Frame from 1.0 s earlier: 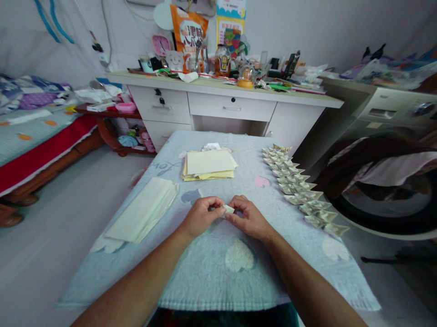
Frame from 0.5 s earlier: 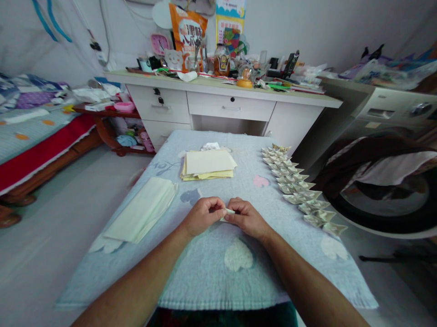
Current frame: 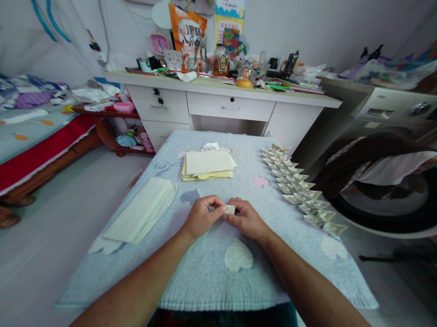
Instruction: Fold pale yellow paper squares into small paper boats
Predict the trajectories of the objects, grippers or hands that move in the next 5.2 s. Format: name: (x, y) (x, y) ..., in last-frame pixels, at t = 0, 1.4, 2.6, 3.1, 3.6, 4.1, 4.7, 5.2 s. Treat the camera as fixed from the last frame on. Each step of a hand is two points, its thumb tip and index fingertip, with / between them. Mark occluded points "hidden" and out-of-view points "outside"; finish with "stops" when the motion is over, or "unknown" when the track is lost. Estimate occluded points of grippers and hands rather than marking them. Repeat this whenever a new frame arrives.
left hand: (226, 207)/(224, 212) (221, 201)/(223, 204) (224, 219)/(223, 220) (222, 217)/(222, 220) (223, 214)/(223, 217) stops
right hand: (222, 215)/(230, 220) (228, 211)/(228, 210) (228, 217)/(226, 220) (225, 216)/(226, 220) (228, 214)/(228, 216) (228, 213)/(228, 216) (228, 209)/(227, 214) (227, 209)/(229, 212)

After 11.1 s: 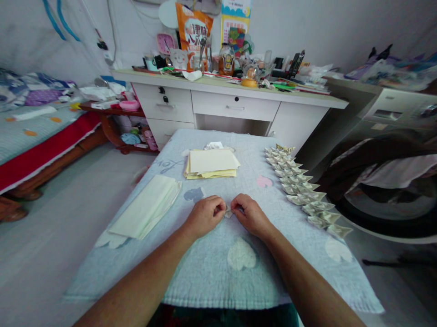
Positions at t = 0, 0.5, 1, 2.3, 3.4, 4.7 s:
pale yellow folded paper boat: (229, 213) (228, 199) (231, 204) (229, 206) (230, 206) (231, 202)
left hand: (222, 212)/(225, 214) (219, 194)/(214, 197) (222, 200)/(221, 202) (229, 207)/(229, 209) (227, 205)/(225, 210) (228, 203)/(226, 198)
right hand: (235, 210)/(232, 211) (241, 199)/(239, 197) (229, 212)/(230, 202) (230, 208)/(231, 211) (231, 206)/(233, 207) (229, 209)/(231, 208)

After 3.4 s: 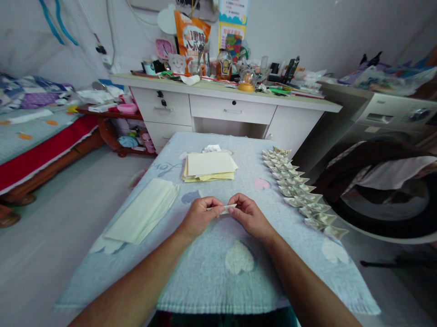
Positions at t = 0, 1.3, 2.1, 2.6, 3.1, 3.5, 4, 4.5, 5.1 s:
left hand: (224, 207)/(222, 212) (225, 206)/(224, 201) (228, 210)/(229, 205) (229, 214)/(228, 206) (230, 214)/(229, 206) (231, 214)/(227, 209) (226, 210)/(227, 207) stops

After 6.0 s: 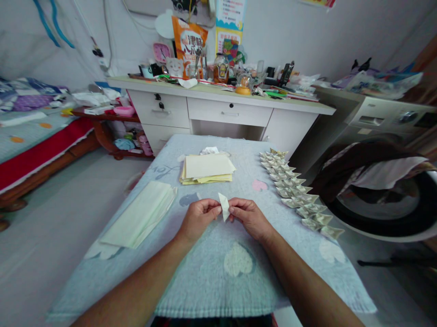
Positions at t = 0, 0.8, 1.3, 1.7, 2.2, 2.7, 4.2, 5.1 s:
left hand: (222, 208)/(223, 209) (221, 208)/(223, 209) (218, 206)/(218, 208) (217, 206)/(216, 206) (219, 201)/(219, 206) (220, 203)/(220, 202) (220, 204)/(216, 204) (225, 219)/(224, 202)
right hand: (229, 210)/(225, 210) (229, 210)/(221, 211) (226, 221)/(220, 208) (223, 219)/(218, 208) (225, 216)/(223, 209) (226, 220)/(221, 209) (232, 212)/(225, 205) (233, 203)/(232, 204)

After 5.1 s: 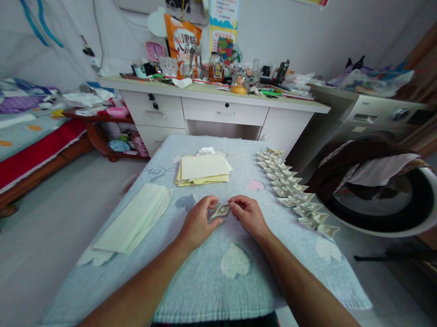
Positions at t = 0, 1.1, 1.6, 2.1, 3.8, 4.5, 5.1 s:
pale yellow folded paper boat: (221, 211) (285, 161) (281, 161) hidden hidden hidden hidden
left hand: (222, 221)/(220, 203) (217, 213)/(219, 208) (216, 213)/(218, 210) (213, 210)/(216, 208) (192, 192)/(194, 179) (194, 195)/(202, 183) (194, 196)/(201, 184)
right hand: (229, 204)/(229, 205) (289, 162)/(288, 164) (285, 165)/(284, 164) (242, 174)/(239, 173) (199, 175)/(199, 172) stops

